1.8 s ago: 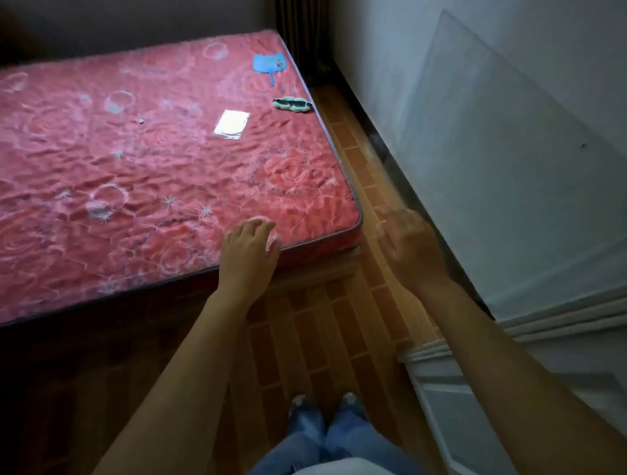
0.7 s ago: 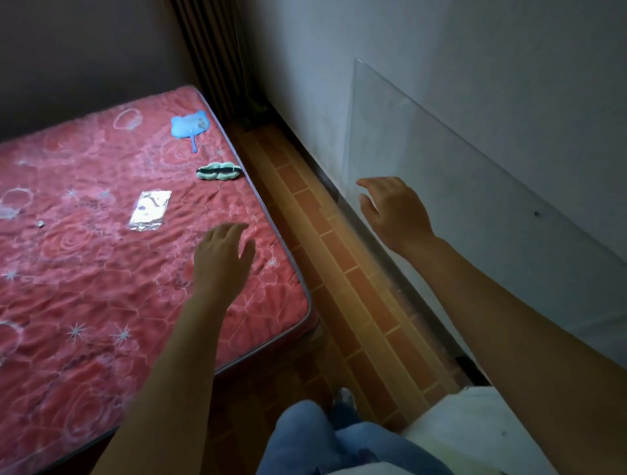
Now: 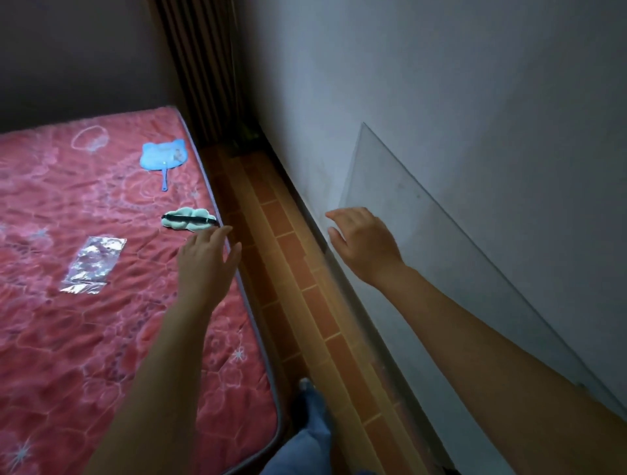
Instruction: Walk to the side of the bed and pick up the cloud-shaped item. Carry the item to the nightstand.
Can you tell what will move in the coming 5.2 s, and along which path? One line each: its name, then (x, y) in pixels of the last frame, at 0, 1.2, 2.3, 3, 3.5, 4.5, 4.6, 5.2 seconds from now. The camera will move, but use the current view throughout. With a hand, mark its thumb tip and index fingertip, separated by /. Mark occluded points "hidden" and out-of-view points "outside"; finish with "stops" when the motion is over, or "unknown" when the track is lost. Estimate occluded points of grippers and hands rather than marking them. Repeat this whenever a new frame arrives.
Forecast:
pale green cloud-shaped eye mask with black strap: (189, 218) (189, 218) (189, 218) (189, 218) (188, 220) (154, 119) (153, 107) (123, 69)
left hand: (237, 246)/(227, 229) (142, 149)/(125, 147) (176, 245)/(163, 244) (193, 259)/(162, 259) (193, 259)/(162, 260) (116, 130)/(117, 123) (108, 115)/(115, 111) (61, 56)/(74, 62)
right hand: (332, 228)/(330, 216) (197, 112)/(191, 109) (212, 196)/(210, 194) (197, 218)/(202, 211) (197, 220)/(200, 219) (166, 102)/(165, 103) (166, 89)/(165, 93) (161, 54)/(152, 61)

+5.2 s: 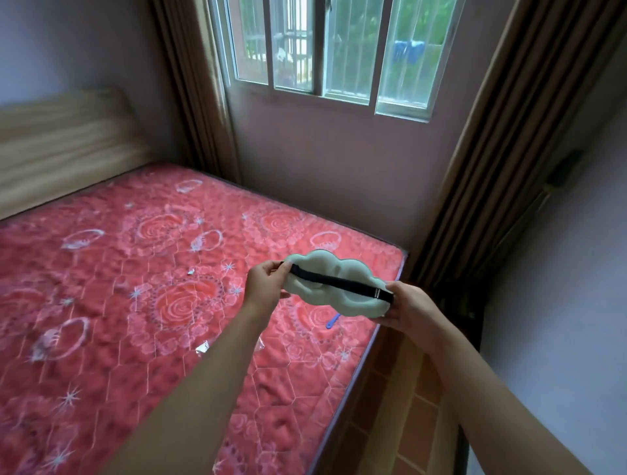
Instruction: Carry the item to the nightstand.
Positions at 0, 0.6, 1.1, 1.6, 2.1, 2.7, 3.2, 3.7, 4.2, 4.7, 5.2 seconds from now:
pale green cloud-shaped eye mask with black strap: (336, 283) (341, 272) (340, 283) (321, 270) (329, 278) (328, 280) (334, 275) (301, 276) (222, 298) outside outside
left hand: (289, 261)/(295, 268) (291, 256)/(300, 262) (284, 259)/(296, 265) (279, 259)/(291, 268) (288, 277)/(306, 266) (277, 263)/(286, 262) (215, 281)/(222, 277) (240, 265)/(263, 276) (160, 304)/(163, 322) outside unknown
right hand: (384, 289)/(369, 290) (386, 248)/(351, 264) (339, 287)/(331, 286) (353, 259)/(330, 253) (336, 272)/(331, 272) (336, 272)/(331, 274) (338, 269)/(331, 272) (304, 270)/(299, 273) (223, 294)/(220, 301) outside unknown

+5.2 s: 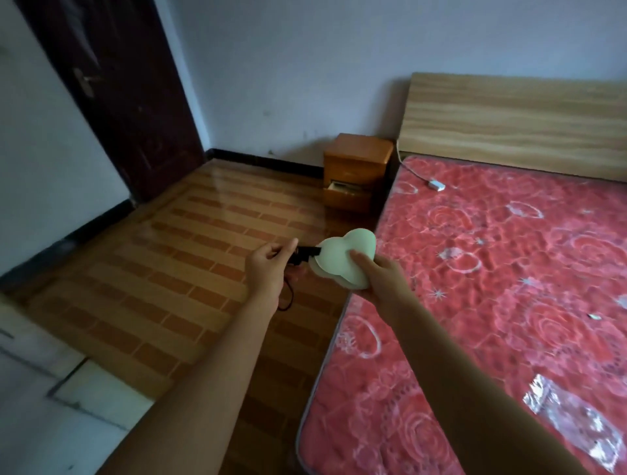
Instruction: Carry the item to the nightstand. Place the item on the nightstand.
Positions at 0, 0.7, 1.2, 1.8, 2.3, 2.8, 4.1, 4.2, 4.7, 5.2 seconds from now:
pale green cloud-shaped eye mask with black strap: (344, 258) (267, 250) (242, 221) (283, 182) (312, 142) (322, 116) (364, 107) (364, 108) (360, 107) (366, 129)
left hand: (295, 239)/(295, 251) (202, 249)/(210, 261) (191, 210)/(196, 224) (234, 172)/(237, 184) (271, 133)/(273, 144) (292, 109)/(291, 116) (338, 103)/(339, 102) (340, 104)/(341, 102) (341, 102)/(340, 109) (349, 125)/(350, 127)
right hand: (350, 250)/(348, 254) (267, 243)/(271, 245) (238, 212)/(246, 215) (281, 174)/(287, 178) (313, 133)/(315, 138) (324, 111)/(326, 117) (367, 107)/(368, 110) (368, 109)/(368, 111) (363, 108)/(366, 113) (370, 129)/(375, 133)

